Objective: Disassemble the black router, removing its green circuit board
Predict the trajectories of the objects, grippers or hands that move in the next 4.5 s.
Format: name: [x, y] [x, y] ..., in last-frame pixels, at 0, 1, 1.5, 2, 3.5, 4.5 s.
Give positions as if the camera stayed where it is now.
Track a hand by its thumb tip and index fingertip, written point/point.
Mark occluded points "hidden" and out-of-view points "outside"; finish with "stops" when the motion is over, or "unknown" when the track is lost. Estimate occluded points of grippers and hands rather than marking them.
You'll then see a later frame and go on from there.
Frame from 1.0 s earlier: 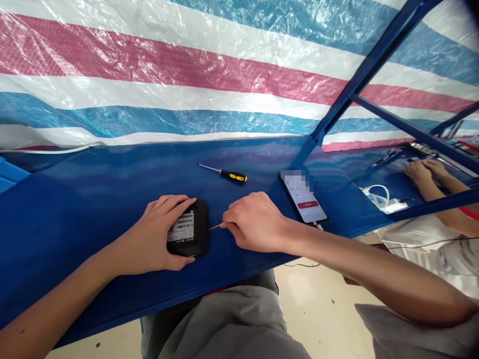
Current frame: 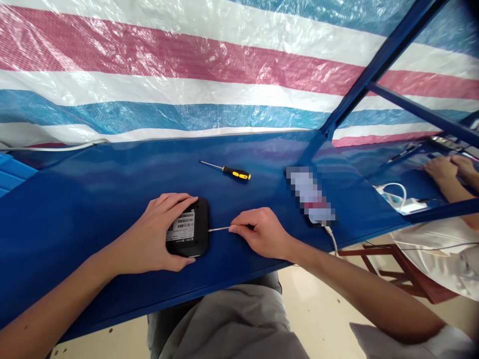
flathead screwdriver with translucent handle: [230, 228] [223, 237] [223, 233] [224, 230] [227, 238] [226, 230]
left hand: [193, 253]/[198, 200] [196, 253]/[201, 200] [200, 254]/[201, 199] [191, 255]/[184, 195] [190, 256]/[185, 198] [174, 258]/[171, 199]
right hand: [228, 226]/[229, 234] [236, 245]/[237, 249] unknown

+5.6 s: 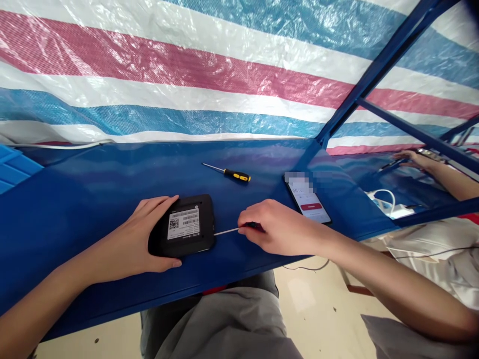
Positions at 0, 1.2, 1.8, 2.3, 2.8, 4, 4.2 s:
black router with white label: [184, 225] [188, 226] [188, 228] [191, 226] [185, 226] [173, 233] [174, 232]
flathead screwdriver with translucent handle: [239, 229] [234, 233] [236, 235] [245, 233] [251, 226] [256, 230] [253, 234]
left hand: [180, 255]/[178, 196] [197, 251]/[193, 198] [197, 253]/[194, 198] [195, 255]/[195, 197] [183, 256]/[184, 196] [159, 276]/[183, 205] [167, 265]/[181, 202]
right hand: [243, 231]/[247, 242] [230, 230]/[244, 241] [236, 235]/[249, 248] [251, 234]/[258, 246] [252, 226]/[258, 239] [260, 235]/[260, 241] [258, 234]/[256, 242]

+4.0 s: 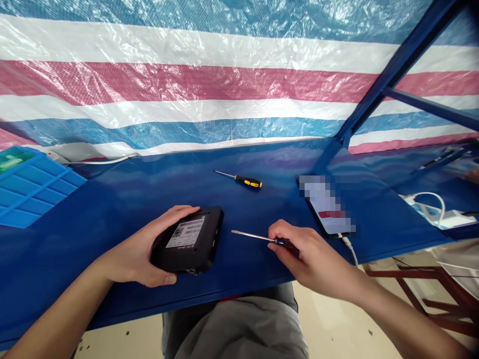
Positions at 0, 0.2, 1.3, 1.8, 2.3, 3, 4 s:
black router with white label: [187, 239] [188, 238] [198, 235] stops
flathead screwdriver with translucent handle: [268, 239] [264, 243] [245, 241] hidden hidden [248, 242] [249, 241]
left hand: [175, 280]/[196, 212] [183, 270]/[195, 209] [200, 260]/[199, 206] stops
right hand: [272, 244]/[272, 250] [270, 243]/[267, 252] [247, 241]/[260, 254] unknown

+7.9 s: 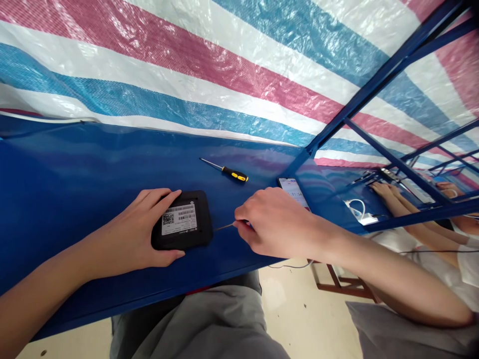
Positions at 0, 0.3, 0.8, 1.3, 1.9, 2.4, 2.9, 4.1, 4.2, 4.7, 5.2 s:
flathead screwdriver with translucent handle: [234, 224] [230, 223] hidden hidden [230, 228] [231, 229] [231, 229] [229, 230] stops

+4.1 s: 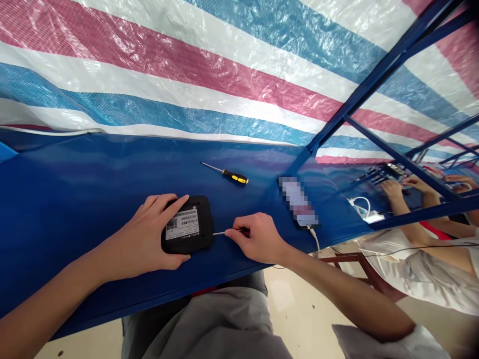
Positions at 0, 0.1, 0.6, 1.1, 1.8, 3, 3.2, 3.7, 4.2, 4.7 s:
black router with white label: [185, 225] [183, 225] [184, 226] [183, 226] [186, 224] [194, 222] [193, 222] [195, 222] stops
flathead screwdriver with translucent handle: [230, 232] [229, 232] [229, 234] [228, 234] [232, 234] [245, 200] stops
black and yellow screwdriver: [227, 174] [227, 174] [227, 174] [227, 174] [227, 174] [227, 174] [227, 171] [270, 174] [247, 202] [233, 205]
left hand: [183, 251]/[187, 197] [184, 251]/[186, 197] [183, 251]/[186, 197] [187, 252]/[189, 197] [185, 251]/[187, 196] [182, 251]/[179, 192] stops
right hand: [223, 230]/[238, 242] [223, 230]/[238, 243] [222, 231]/[237, 244] [222, 231]/[237, 245] [230, 232]/[241, 242] [240, 184]/[241, 179] [233, 175]/[232, 173] [262, 170]/[269, 169] [224, 205]/[240, 204] [210, 215]/[217, 199]

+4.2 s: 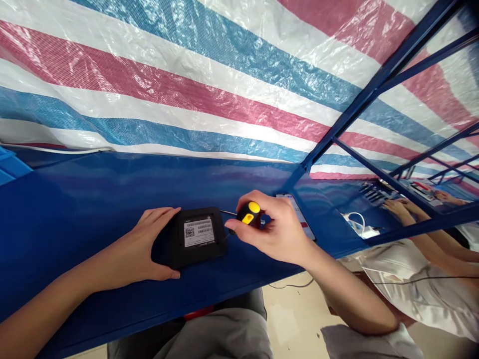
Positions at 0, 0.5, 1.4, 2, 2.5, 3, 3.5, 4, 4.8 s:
black and yellow screwdriver: [246, 218] [233, 221] [232, 210] [232, 220] [234, 220] [229, 226] [232, 214] stops
right hand: [225, 221]/[239, 220] [213, 231]/[219, 215] [233, 226]/[217, 213] [226, 234]/[214, 219] [220, 231]/[218, 211] [214, 242]/[214, 227] [224, 220]/[210, 221] [229, 221]/[210, 209] [231, 223]/[205, 217]

